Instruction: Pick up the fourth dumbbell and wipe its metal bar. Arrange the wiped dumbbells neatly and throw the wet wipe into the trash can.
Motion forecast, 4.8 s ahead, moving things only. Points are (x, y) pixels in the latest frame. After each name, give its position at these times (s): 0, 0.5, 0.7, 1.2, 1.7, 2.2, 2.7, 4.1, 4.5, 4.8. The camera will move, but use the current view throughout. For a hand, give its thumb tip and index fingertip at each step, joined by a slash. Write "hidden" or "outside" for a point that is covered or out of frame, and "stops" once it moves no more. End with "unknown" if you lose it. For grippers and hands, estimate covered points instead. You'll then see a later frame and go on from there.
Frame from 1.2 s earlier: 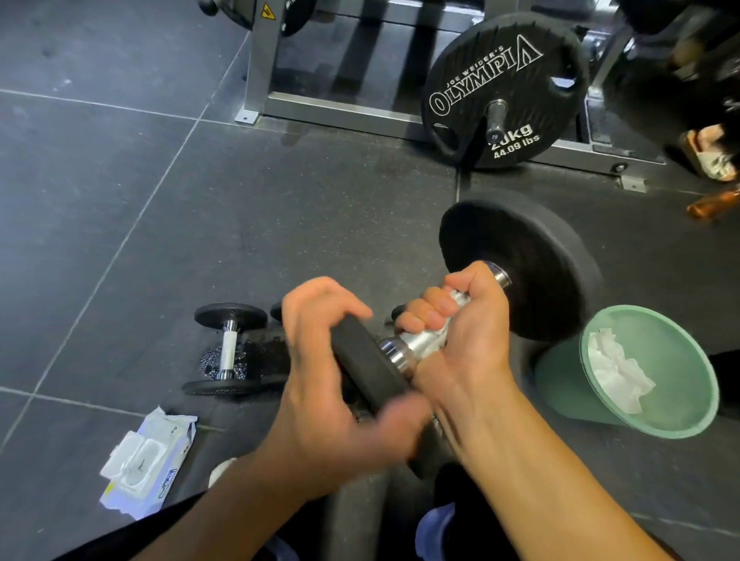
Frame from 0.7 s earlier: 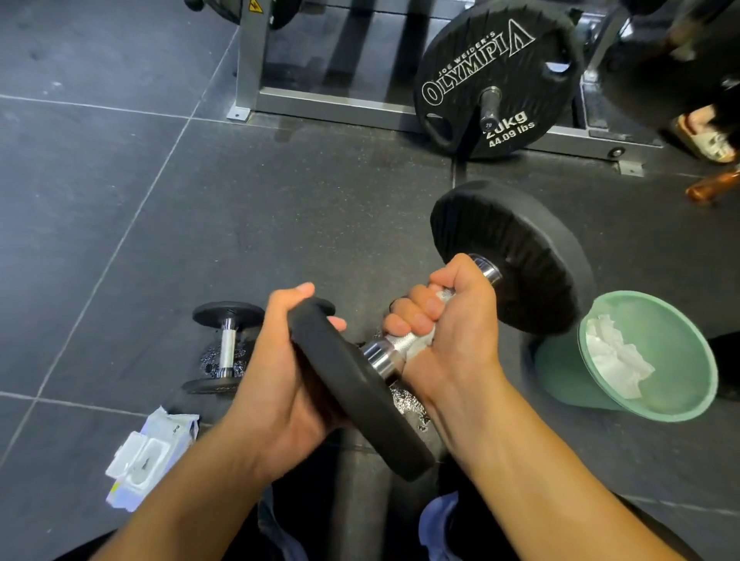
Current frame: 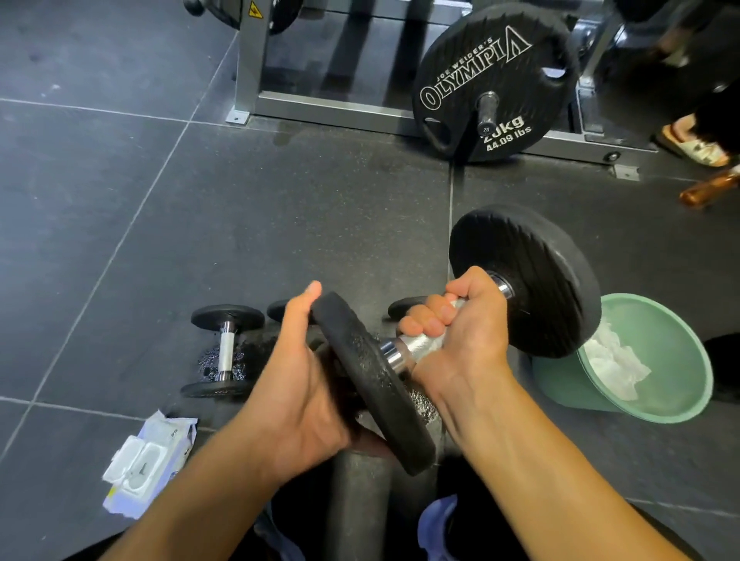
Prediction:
black dumbbell with chrome bar: (449, 323) (457, 319) (457, 323) (466, 311) (474, 315) (467, 329) (460, 364) (460, 357) (447, 360) (450, 369)
black dumbbell with chrome bar: (404, 309) (404, 309) (404, 309) (404, 309) (404, 309) (404, 309) (404, 309) (404, 309) (404, 309) (380, 310)
white wet wipe: (427, 341) (438, 336) (435, 341) (442, 332) (446, 342) (447, 347) (446, 378) hidden hidden hidden
left hand: (323, 277)/(401, 335) (391, 348)/(369, 288) (323, 273)/(410, 328) (416, 386)/(396, 338) (345, 277)/(386, 322) (493, 455)/(445, 357) (474, 501)/(458, 420) (344, 390)/(331, 393) (380, 343)/(371, 355) (399, 346)/(384, 337)
right hand: (439, 287)/(467, 310) (450, 281)/(476, 303) (445, 286)/(476, 307) (453, 276)/(482, 298) (458, 286)/(490, 308) (448, 294)/(473, 313) (439, 346)/(459, 348) (445, 351)/(449, 349) (434, 353)/(439, 349) (436, 360)/(441, 356)

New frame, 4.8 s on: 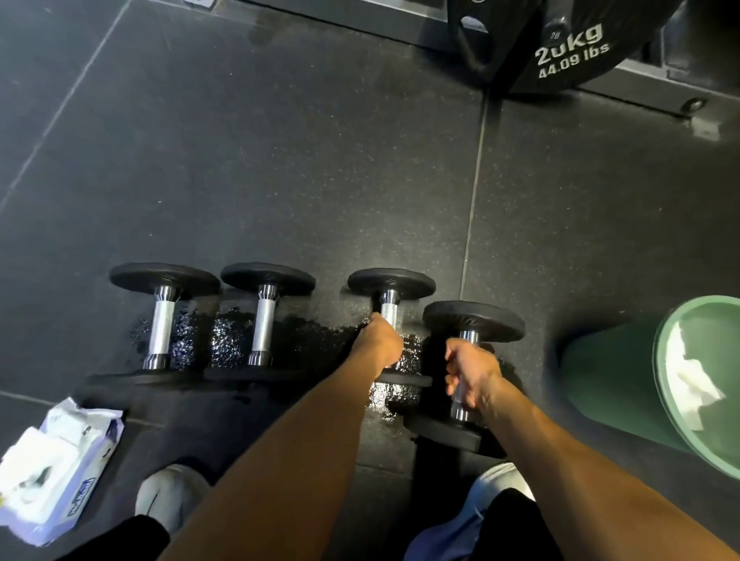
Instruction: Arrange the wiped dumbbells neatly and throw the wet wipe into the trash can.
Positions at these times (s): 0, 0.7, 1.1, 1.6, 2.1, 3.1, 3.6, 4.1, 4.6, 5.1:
black dumbbell with chrome bar: (465, 375) (459, 374) (458, 375) (458, 375) (459, 376) (458, 375) (458, 376) (456, 374) (450, 448) (450, 448)
black dumbbell with chrome bar: (388, 324) (375, 346) (369, 347) stops
black dumbbell with chrome bar: (161, 326) (161, 326) (161, 326) (161, 326) (161, 326) (167, 319) (186, 303) (186, 300) (142, 331) (142, 331)
left hand: (399, 337)/(379, 321) (380, 359)/(364, 345) (350, 324)/(347, 324) (271, 342)/(257, 323) (282, 340)/(270, 320) (171, 331)/(163, 317) (189, 311)/(185, 293) (200, 330)/(188, 314) (321, 414)/(329, 421) unknown
right hand: (447, 359)/(455, 357) (444, 358)/(451, 360) (441, 357)/(444, 359) (440, 357)/(443, 359) (440, 357)/(443, 358) (438, 356)/(441, 356) (440, 356)/(442, 355) (456, 350)/(453, 351) (452, 379)/(396, 338) unknown

